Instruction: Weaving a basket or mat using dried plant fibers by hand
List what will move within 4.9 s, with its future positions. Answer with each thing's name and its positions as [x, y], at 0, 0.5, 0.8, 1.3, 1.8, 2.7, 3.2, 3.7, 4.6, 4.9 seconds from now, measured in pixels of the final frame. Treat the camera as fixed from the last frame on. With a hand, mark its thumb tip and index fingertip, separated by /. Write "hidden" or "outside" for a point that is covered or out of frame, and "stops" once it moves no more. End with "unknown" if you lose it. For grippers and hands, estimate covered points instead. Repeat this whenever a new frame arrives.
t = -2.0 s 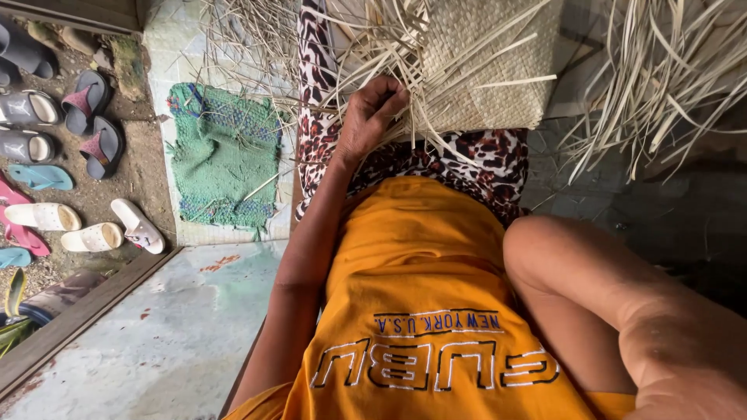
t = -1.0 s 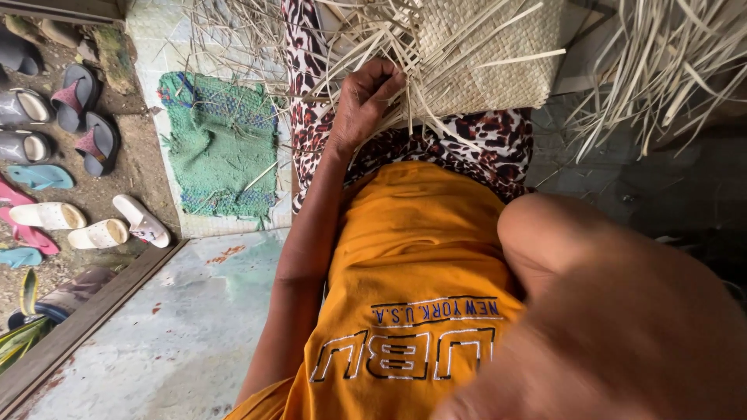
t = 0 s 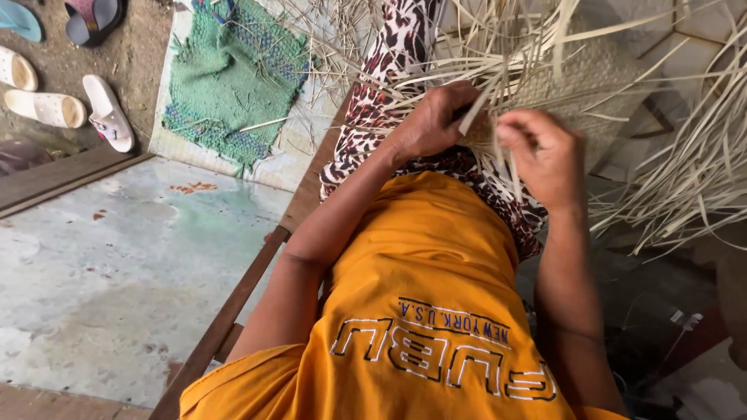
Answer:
left hand: [479, 123]/[482, 121] [491, 117]/[496, 116] [502, 128]/[509, 114] [496, 118]/[497, 114] [497, 119]/[496, 116] [489, 117]/[495, 121] [483, 113]/[481, 124] [482, 123]/[488, 118] [480, 123]/[479, 123] [478, 124]/[480, 122]
right hand: [504, 126]/[503, 121] [512, 98]/[508, 102] [514, 103]/[510, 102] [522, 111]/[532, 124] [532, 114]/[534, 130] [502, 107]/[507, 106] [494, 116]/[495, 103] [495, 107]/[497, 108] [522, 99]/[532, 108] [523, 107]/[530, 113]

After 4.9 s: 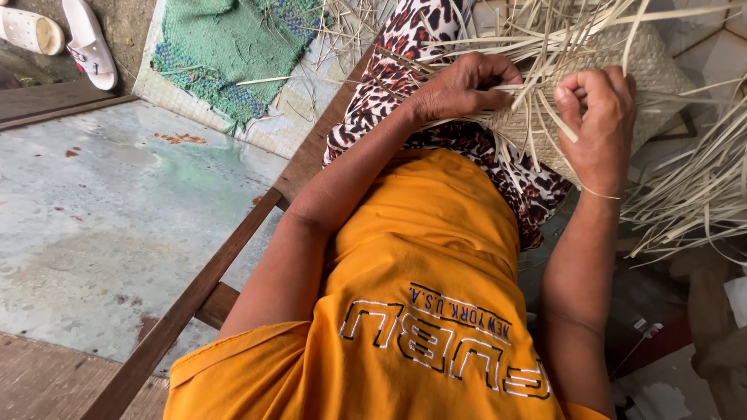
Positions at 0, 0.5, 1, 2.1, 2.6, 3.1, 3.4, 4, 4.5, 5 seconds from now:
partly woven straw basket: [574, 79] [579, 84] [578, 84] [579, 86] [579, 86] [576, 80] [578, 81] [593, 93] [601, 67] [578, 56]
left hand: [514, 97]/[516, 96] [517, 97]/[516, 97] [515, 94]/[518, 96] [518, 91]/[523, 101] [520, 90]/[510, 97] [510, 93]/[506, 99] [507, 93]/[508, 102] [521, 94]/[515, 102] [520, 66]/[515, 79] [504, 74]/[496, 87]
right hand: [562, 87]/[568, 95] [559, 81]/[567, 90] [558, 94]/[565, 107] [565, 81]/[573, 86] [521, 58]/[530, 71] [542, 87]/[548, 92] [521, 84]/[532, 89] [506, 109]/[513, 120] [590, 231]/[580, 234] [510, 76]/[518, 71]

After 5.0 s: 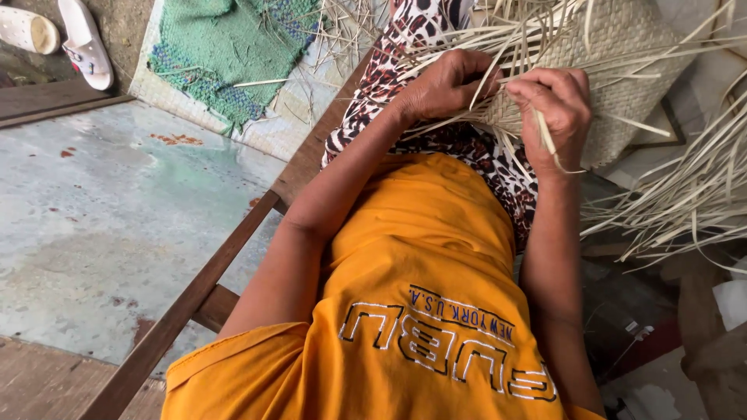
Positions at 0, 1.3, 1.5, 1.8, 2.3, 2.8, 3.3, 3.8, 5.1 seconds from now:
right hand: [506, 86]/[514, 81] [509, 87]/[517, 83] [517, 73]/[523, 71] [507, 80]/[513, 65] [510, 73]/[520, 69] [516, 99]/[515, 95] [518, 78]/[518, 79] [510, 85]/[524, 86] [509, 89]/[521, 65]

